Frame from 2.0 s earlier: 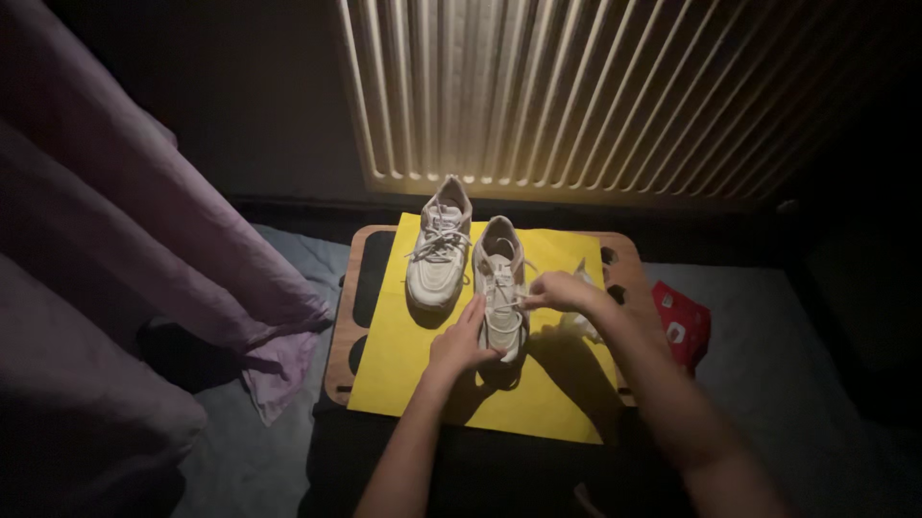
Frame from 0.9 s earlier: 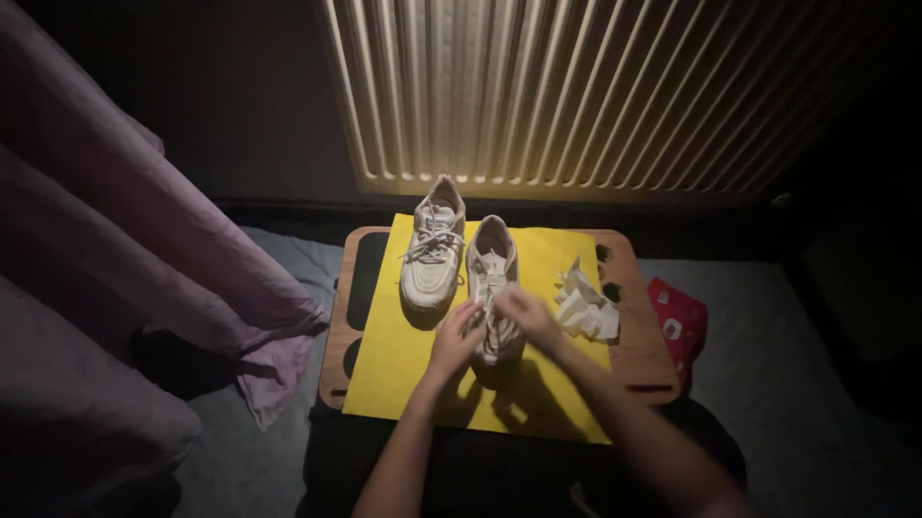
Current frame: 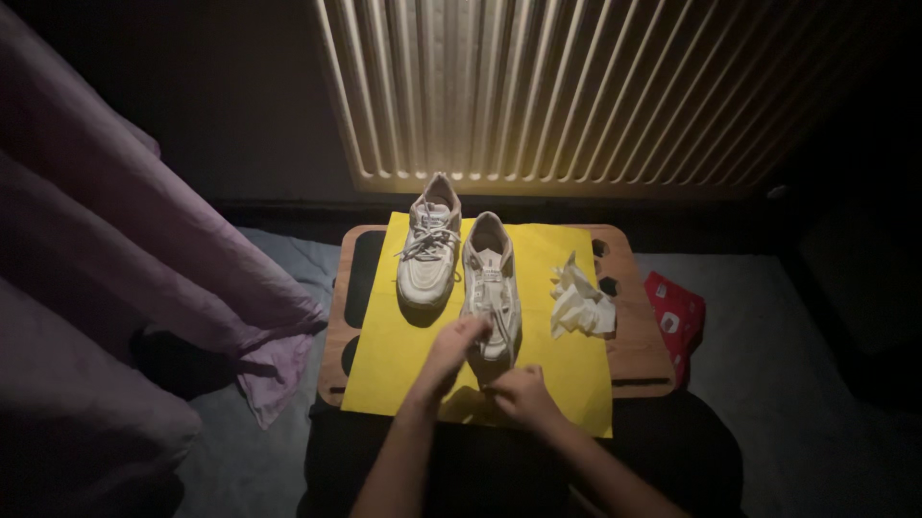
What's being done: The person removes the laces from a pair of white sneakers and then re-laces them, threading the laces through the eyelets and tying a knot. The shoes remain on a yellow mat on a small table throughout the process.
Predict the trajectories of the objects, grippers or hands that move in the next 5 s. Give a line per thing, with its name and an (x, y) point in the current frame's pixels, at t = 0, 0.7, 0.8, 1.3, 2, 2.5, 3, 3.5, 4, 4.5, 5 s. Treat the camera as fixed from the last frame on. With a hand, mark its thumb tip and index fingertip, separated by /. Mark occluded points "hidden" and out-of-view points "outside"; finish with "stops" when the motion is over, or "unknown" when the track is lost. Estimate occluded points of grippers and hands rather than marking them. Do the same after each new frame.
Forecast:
white shoelace: (497, 342) (498, 340) (499, 340) (491, 345) (508, 355) (508, 337) (500, 334) (506, 308) (505, 320) (505, 323) (507, 336)
left hand: (482, 321)/(492, 329) (494, 340)/(501, 343) (488, 335)/(499, 338) (474, 324)/(488, 326) (407, 309)/(428, 314) (491, 340)/(497, 321) (468, 303)/(465, 305) (482, 278)/(493, 278) (501, 294)/(502, 279) (507, 302)/(513, 293) (490, 299)/(504, 300)
right hand: (494, 395)/(491, 386) (504, 316)/(493, 318) (509, 303)/(497, 304) (475, 394)/(469, 390) (563, 290)/(555, 286) (533, 304)/(530, 309) (527, 300)/(526, 303) (546, 280)/(534, 274) (521, 303)/(512, 300) (510, 334)/(501, 317) (510, 363)/(507, 365)

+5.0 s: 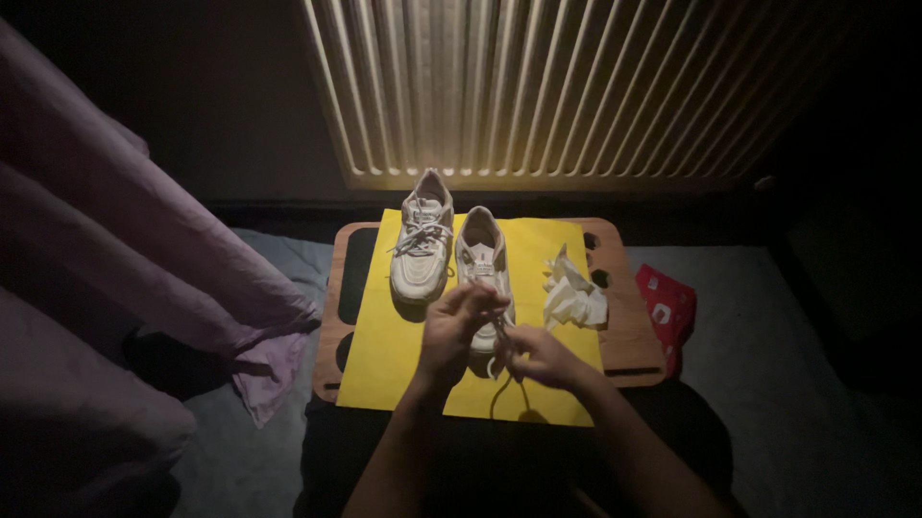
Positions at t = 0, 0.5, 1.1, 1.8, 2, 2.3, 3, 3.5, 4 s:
white shoelace: (498, 331) (504, 332) (502, 330) (490, 322) (490, 321) (491, 321) (490, 316) (487, 312) (488, 308)
left hand: (480, 294)/(493, 295) (459, 315)/(449, 323) (412, 346)/(429, 356) (475, 320)/(458, 294) stops
right hand: (503, 358)/(499, 360) (540, 312)/(529, 310) (523, 304)/(519, 285) (502, 302)/(498, 307) (500, 291)/(495, 288) (501, 293)/(492, 294) (497, 311)/(496, 299) (500, 299)/(492, 286) (486, 289)/(484, 285)

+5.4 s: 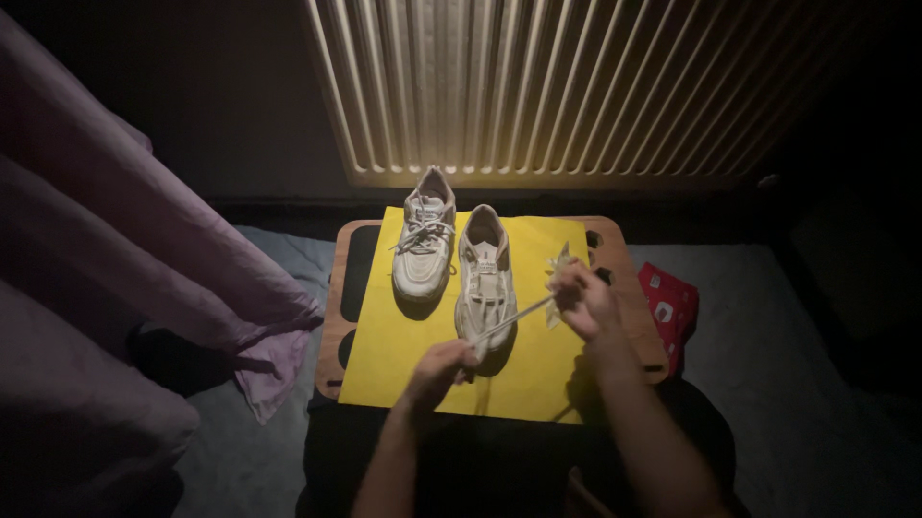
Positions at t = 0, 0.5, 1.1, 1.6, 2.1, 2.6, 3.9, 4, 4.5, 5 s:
white shoelace: (498, 327) (496, 361) (484, 333) (493, 325) (485, 322) stops
left hand: (468, 349)/(470, 366) (499, 388)/(504, 404) (469, 318)/(472, 306) (480, 297)/(465, 285) (480, 300)/(465, 287) (470, 294)/(467, 289) (445, 293)/(451, 293) (431, 300)/(434, 302) (461, 299)/(456, 299) (471, 331)/(471, 320)
right hand: (577, 253)/(569, 256) (544, 251)/(535, 249) (493, 322)/(485, 320) (503, 300)/(502, 292) (482, 295)/(483, 290) (489, 299)/(479, 287) (523, 312)/(514, 290) (525, 312)/(514, 291) (519, 312)/(510, 294) (517, 313)/(509, 296)

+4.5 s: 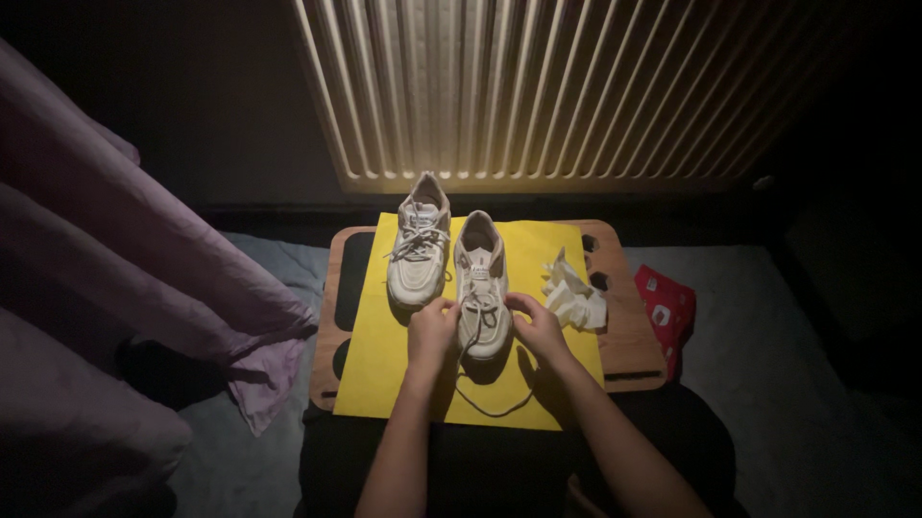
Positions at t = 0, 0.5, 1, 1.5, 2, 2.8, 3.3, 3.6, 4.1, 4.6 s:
white shoelace: (477, 322) (478, 325) (469, 330) (470, 332) (469, 330) (485, 336) (489, 340) (488, 341) (488, 335) (488, 332)
left hand: (458, 304)/(453, 305) (469, 337)/(468, 325) (451, 322)/(449, 326) (460, 335)/(459, 336) (458, 340)/(452, 332) (481, 352)/(485, 336) (491, 313)/(495, 310) (482, 299)/(475, 291) (485, 298)/(485, 294) (491, 300)/(490, 298)
right hand: (516, 317)/(507, 299) (515, 317)/(507, 300) (511, 319)/(506, 300) (510, 319)/(506, 301) (504, 322)/(502, 306) (526, 341)/(532, 341) (490, 349)/(492, 345) (506, 303)/(508, 299) (503, 295)/(503, 297) (503, 296)/(500, 297)

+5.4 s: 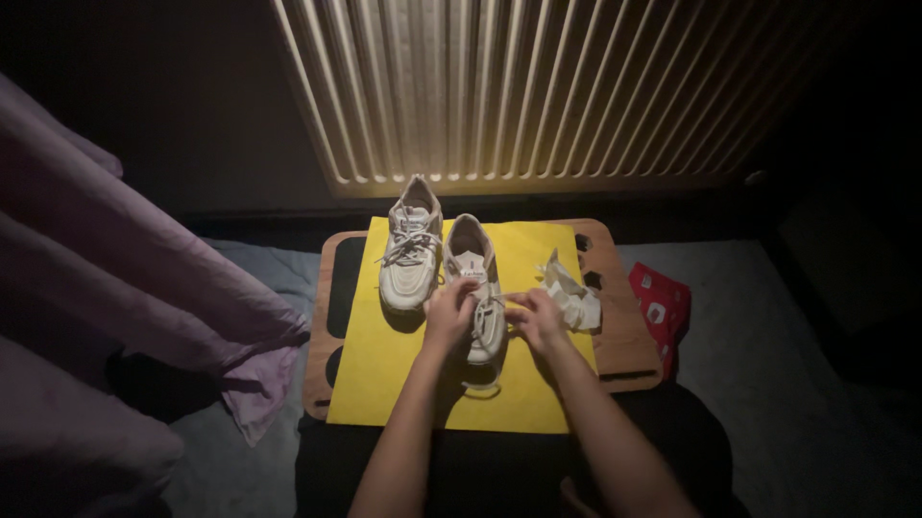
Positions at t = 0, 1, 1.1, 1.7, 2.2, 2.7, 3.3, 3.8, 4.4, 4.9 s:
white shoelace: (487, 328) (492, 326) (491, 323) (496, 315) (493, 315) (505, 318) (512, 336) (512, 334) (487, 330) (492, 313)
left hand: (472, 297)/(475, 283) (449, 324)/(449, 316) (455, 323)/(451, 317) (454, 325)/(450, 325) (454, 328)/(450, 328) (451, 329)/(449, 329) (508, 358)/(505, 328) (508, 362)/(512, 349) (479, 332)/(477, 324) (475, 305)/(454, 287)
right hand: (531, 297)/(517, 300) (524, 312)/(525, 304) (516, 326)/(520, 326) (560, 304)/(560, 310) (524, 311)/(524, 321) (545, 317)/(548, 327) (537, 306)/(506, 302) (540, 298)/(505, 296) (490, 328)/(486, 324) (510, 291)/(509, 289)

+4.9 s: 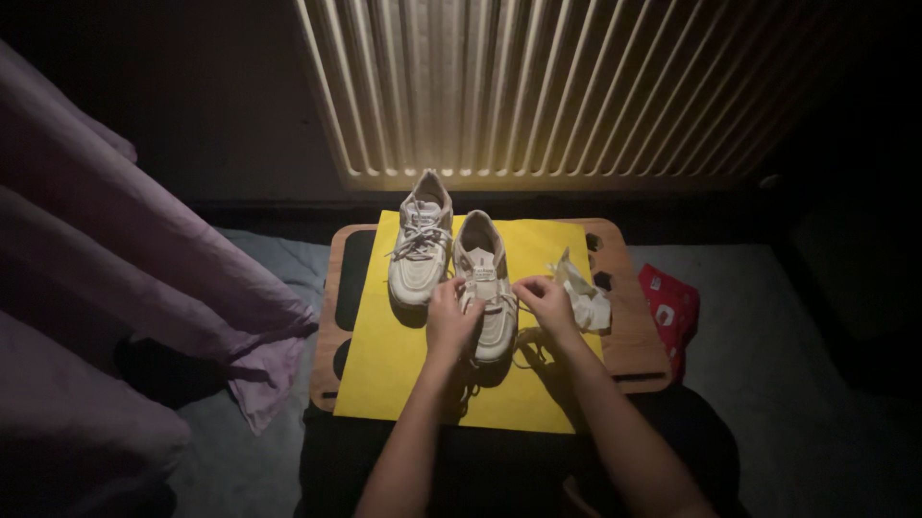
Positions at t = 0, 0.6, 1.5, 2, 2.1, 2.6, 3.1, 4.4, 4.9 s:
white shoelace: (497, 309) (482, 313) (473, 314) (472, 313) (473, 314) (487, 302) (497, 309) stops
left hand: (480, 301)/(460, 283) (460, 281)/(466, 279) (463, 290)/(458, 287) (466, 290)/(463, 287) (468, 290)/(464, 287) (458, 295)/(459, 278) (482, 328)/(465, 287) (465, 319)/(475, 320) (482, 340)/(480, 338)
right hand: (516, 288)/(515, 286) (483, 292)/(483, 288) (475, 292)/(477, 287) (478, 291)/(476, 286) (478, 293)/(475, 285) (523, 279)/(523, 277) (561, 296)/(561, 290) (548, 310)/(548, 315) (547, 307)/(550, 313)

